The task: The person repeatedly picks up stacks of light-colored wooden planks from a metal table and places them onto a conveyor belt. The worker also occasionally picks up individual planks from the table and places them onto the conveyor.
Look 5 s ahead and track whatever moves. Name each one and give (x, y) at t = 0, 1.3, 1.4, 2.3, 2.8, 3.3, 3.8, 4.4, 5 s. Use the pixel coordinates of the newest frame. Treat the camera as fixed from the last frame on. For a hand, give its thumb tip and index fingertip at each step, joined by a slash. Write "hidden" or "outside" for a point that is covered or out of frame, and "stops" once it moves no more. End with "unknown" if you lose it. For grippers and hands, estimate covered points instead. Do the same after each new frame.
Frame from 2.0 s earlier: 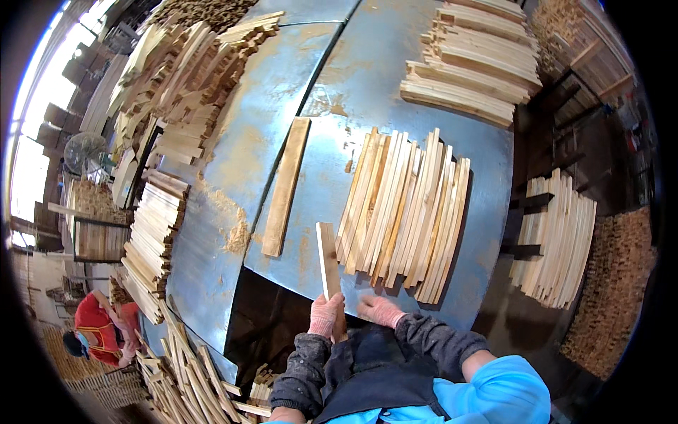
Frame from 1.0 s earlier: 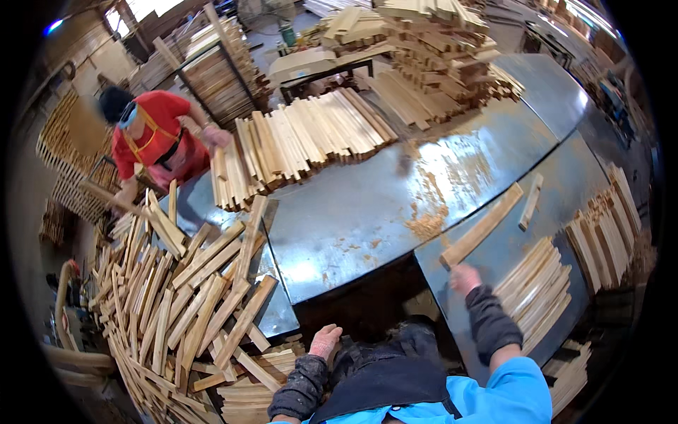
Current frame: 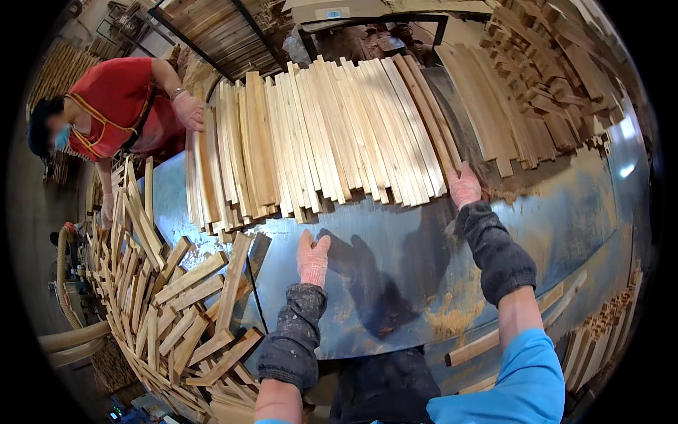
wide bundle of pale wooden planks: (360, 132) (379, 157) (387, 183) (392, 215) (394, 264) (322, 370) outside outside outside
left hand: (327, 239)/(307, 232) (344, 263)/(325, 244) (349, 298)/(329, 277) (346, 246)/(328, 230) (350, 294)/(328, 268) (297, 407)/(265, 385) outside outside outside
right hand: (448, 168)/(465, 161) (446, 177)/(454, 175) (456, 212)/(459, 209) (452, 216)/(455, 205) (468, 265)/(467, 251) (413, 335)/(409, 309) outside outside outside

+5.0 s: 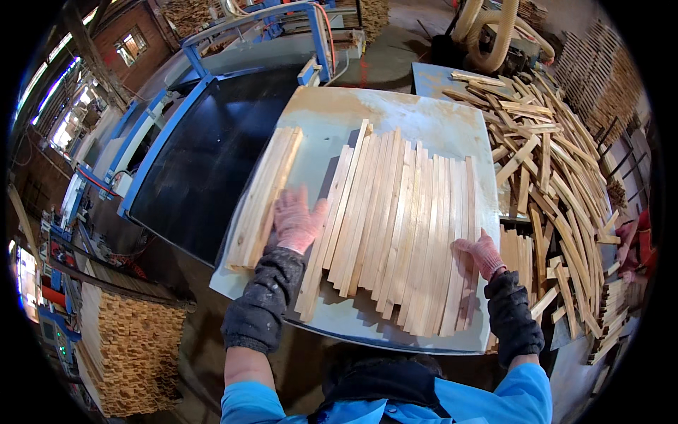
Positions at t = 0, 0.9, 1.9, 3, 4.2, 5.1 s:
wide bundle of pale wooden planks: (394, 231) (206, 189) (168, 182) stops
small bunch of wooden planks: (265, 196) (161, 172) (138, 180) stops
wide bundle of knotty wooden planks: hidden hidden hidden (89, 303) (90, 302) (102, 317)
left hand: (321, 205)/(297, 187) (171, 185)/(165, 179) (138, 255)/(141, 252) (112, 350)/(115, 359) (110, 341)/(112, 351) (124, 369)/(127, 367)
right hand: (456, 242)/(468, 228) (225, 198)/(238, 189) (180, 234)/(192, 221) (124, 320)/(128, 307) (109, 305)/(112, 289) (124, 310)/(127, 304)

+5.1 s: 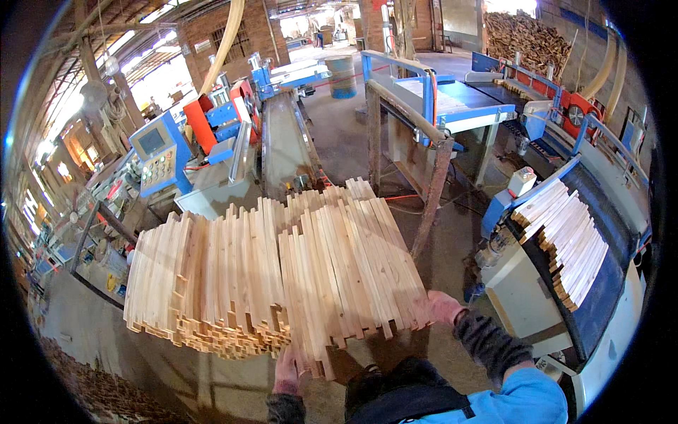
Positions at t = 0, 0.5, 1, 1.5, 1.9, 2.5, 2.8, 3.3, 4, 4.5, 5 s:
wide bundle of knotty wooden planks: (352, 273) (355, 290) (361, 298) (344, 276) (414, 243) (611, 306) (617, 341) (616, 332) (617, 314) stops
left hand: (298, 348)/(297, 342) (303, 324)/(307, 323) (308, 332)/(311, 329) (297, 328)/(297, 323) (370, 307)/(370, 298) (564, 312)/(565, 302) (596, 326)/(590, 329) (604, 306)/(596, 302) (602, 331)/(607, 312) (602, 332)/(607, 313) (603, 321)/(607, 303)
right hand: (419, 308)/(420, 300) (420, 284)/(415, 281) (411, 290)/(407, 291) (409, 297)/(409, 273) (486, 309)/(488, 275) (611, 353)/(615, 341) unknown

